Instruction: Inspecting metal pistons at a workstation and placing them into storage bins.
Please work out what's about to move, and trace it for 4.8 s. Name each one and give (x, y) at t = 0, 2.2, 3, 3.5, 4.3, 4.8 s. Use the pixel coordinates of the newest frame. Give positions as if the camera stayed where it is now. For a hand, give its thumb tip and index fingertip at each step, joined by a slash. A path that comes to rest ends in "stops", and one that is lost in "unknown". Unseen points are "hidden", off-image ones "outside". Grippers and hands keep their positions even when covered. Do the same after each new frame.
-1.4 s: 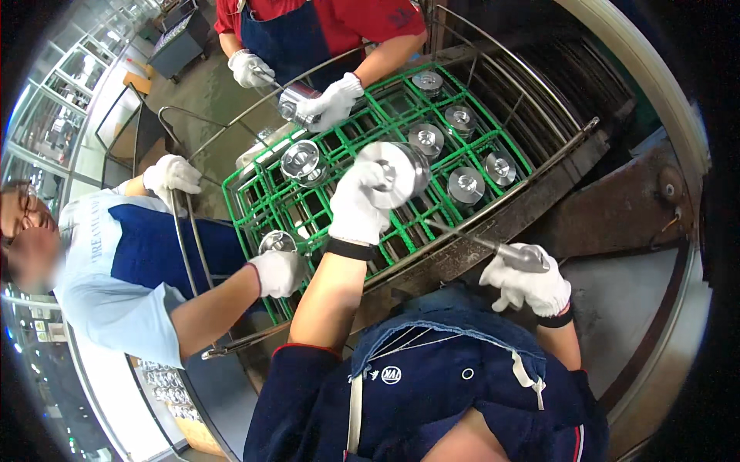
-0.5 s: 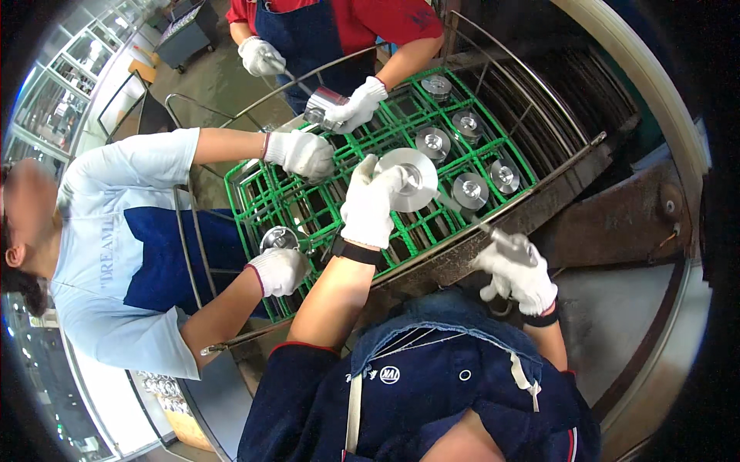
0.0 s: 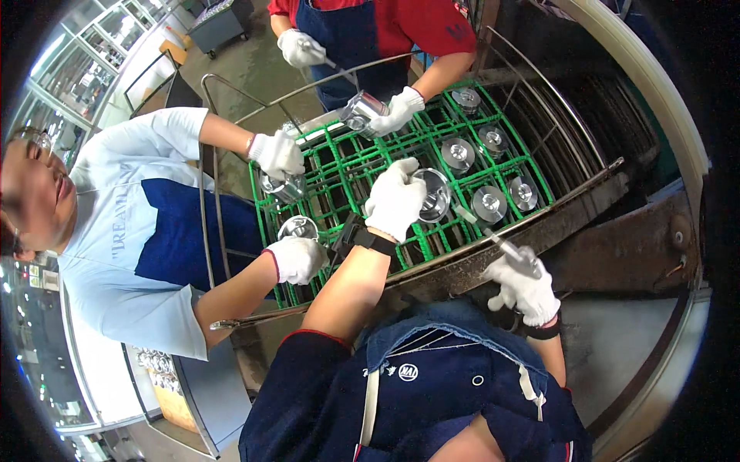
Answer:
air blow gun: (517, 256) (492, 253) (556, 256) (560, 270) (524, 249) (514, 247)
silver metal piston: (427, 195) (271, 212) hidden hidden hidden hidden
silver metal piston: (488, 204) (488, 204) (468, 207) (476, 213) (400, 175) (407, 161)
left hand: (415, 182)/(408, 165) (425, 206)/(409, 193) (480, 206)/(477, 190) (478, 212)/(471, 208) (385, 173)/(381, 162) (385, 163)/(403, 148)
right hand: (489, 281)/(490, 275) (477, 280)/(479, 269) (552, 273)/(551, 274) (552, 301)/(550, 292) (512, 265)/(511, 265) (503, 257)/(499, 256)

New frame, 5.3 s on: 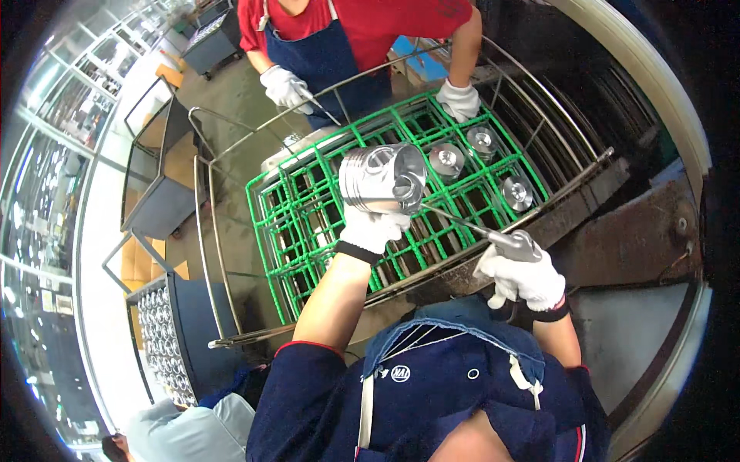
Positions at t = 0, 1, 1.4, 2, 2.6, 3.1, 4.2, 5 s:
air blow gun: (512, 244) (525, 237) (514, 263) (511, 235) (497, 241) (494, 244) (488, 242) (499, 253)
silver metal piston: (383, 178) (397, 182) (396, 186) (400, 205) (396, 200) (403, 209) (401, 236) (382, 234)
left hand: (362, 172)/(393, 172) (374, 183)/(377, 163) (351, 166)/(362, 156) (388, 178)/(392, 175) (387, 192)/(374, 183) (395, 197)/(386, 193) (401, 212)/(394, 212) (374, 211)/(370, 213)

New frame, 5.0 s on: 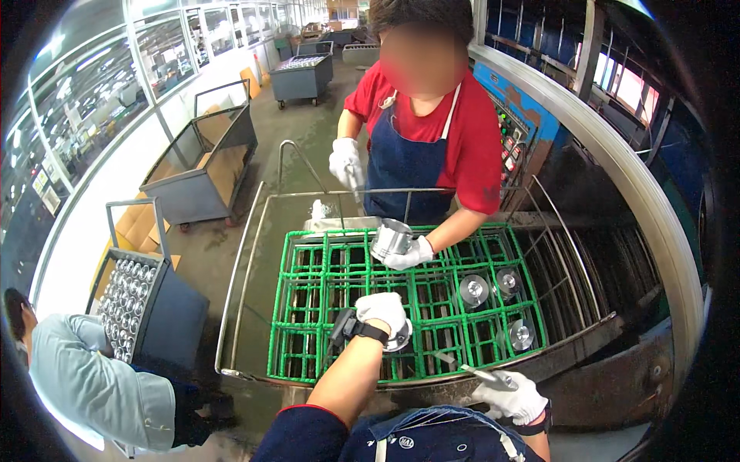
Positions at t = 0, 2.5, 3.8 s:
air blow gun: (495, 379) (545, 416) (524, 375)
silver metal piston: (394, 333) (344, 321) hidden
silver metal piston: (521, 335) (507, 334) (439, 280)
left hand: (397, 310)/(391, 310) (504, 342)/(501, 342) (424, 276)/(442, 271)
right hand: (479, 393)/(479, 391) (533, 422)/(534, 416) (502, 387)/(500, 388)

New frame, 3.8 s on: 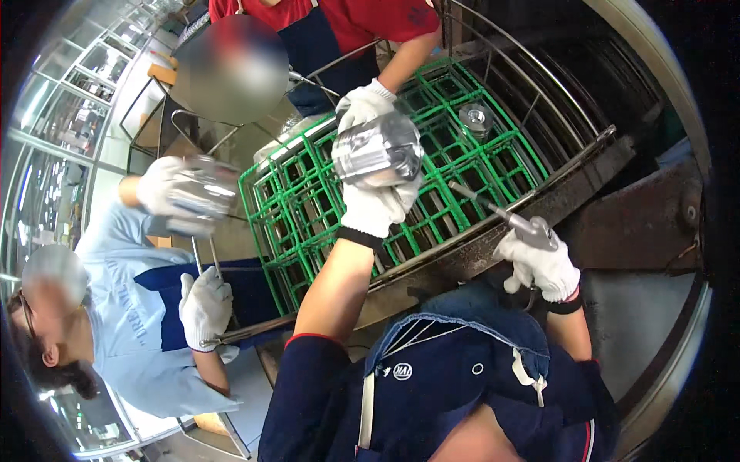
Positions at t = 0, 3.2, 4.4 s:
air blow gun: (530, 231) (522, 229) (501, 240)
silver metal piston: (377, 151) (399, 172) (414, 192)
left hand: (367, 154)/(383, 140) (379, 155)/(384, 147) (406, 178)/(401, 163)
right hand: (506, 253)/(505, 253) (496, 256)/(498, 256) (482, 271)/(486, 262)

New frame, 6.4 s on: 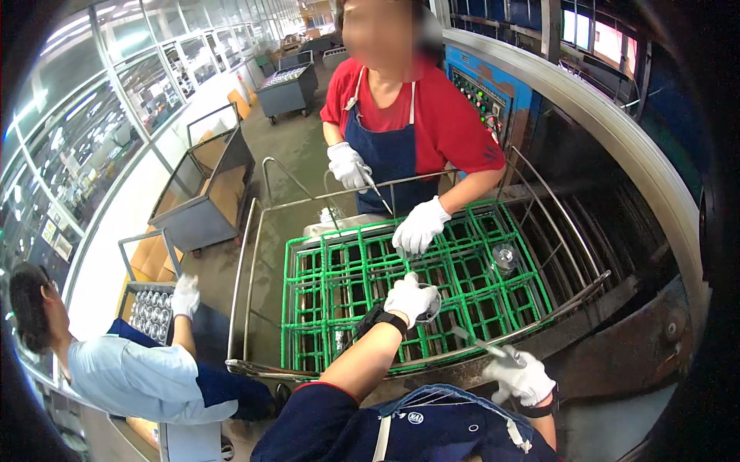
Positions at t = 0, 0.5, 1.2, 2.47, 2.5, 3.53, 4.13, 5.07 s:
air blow gun: (504, 355) (510, 361) (499, 358) (519, 369) (522, 364) (560, 382) (554, 362) (570, 384)
left hand: (434, 290)/(413, 279) (430, 284)/(406, 269) (433, 281)/(411, 267) (429, 283)/(409, 267) (426, 282)/(407, 266) (503, 256)/(491, 240) (512, 267)/(502, 261) (521, 252)/(508, 234)
right hand: (486, 381)/(491, 373) (492, 377)/(492, 367) (483, 380)/(482, 364) (504, 375)/(507, 371) (505, 377)/(510, 373) (551, 392)/(546, 385) (548, 369)/(545, 365) (562, 394)/(556, 390)

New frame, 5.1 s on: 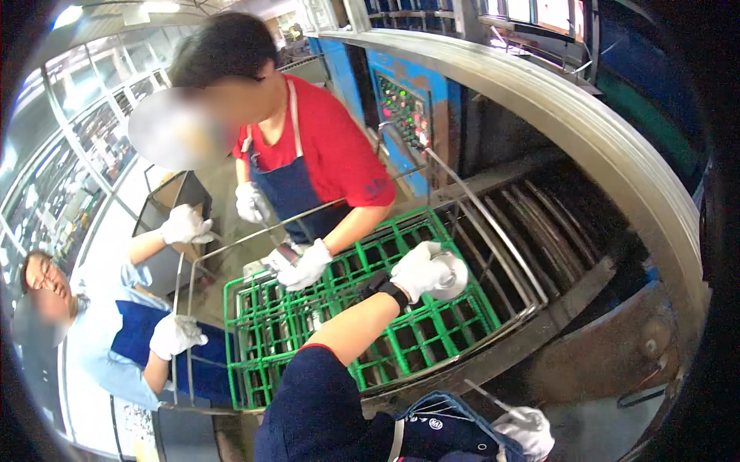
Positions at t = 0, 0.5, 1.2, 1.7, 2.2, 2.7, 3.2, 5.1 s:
air blow gun: (517, 417) (458, 409) (444, 391) (428, 375) (452, 388) (420, 411) (438, 394) (442, 414)
silver metal piston: (446, 276) (379, 323) (339, 307) (368, 333) (347, 310) (343, 314) (346, 317) (360, 330)
left hand: (448, 271)/(435, 249) (365, 321)/(362, 302) (326, 294)/(345, 294) (354, 308)/(370, 308) (326, 311)/(326, 310) (323, 306)/(341, 299) (329, 312)/(348, 306) (340, 318)/(344, 309)
right hand: (505, 431)/(501, 423) (437, 421)/(443, 410) (414, 406)/(417, 401) (411, 395)/(406, 396) (420, 409)/(428, 399) (398, 419)/(406, 412) (408, 407)/(416, 397) (416, 431)/(418, 427)

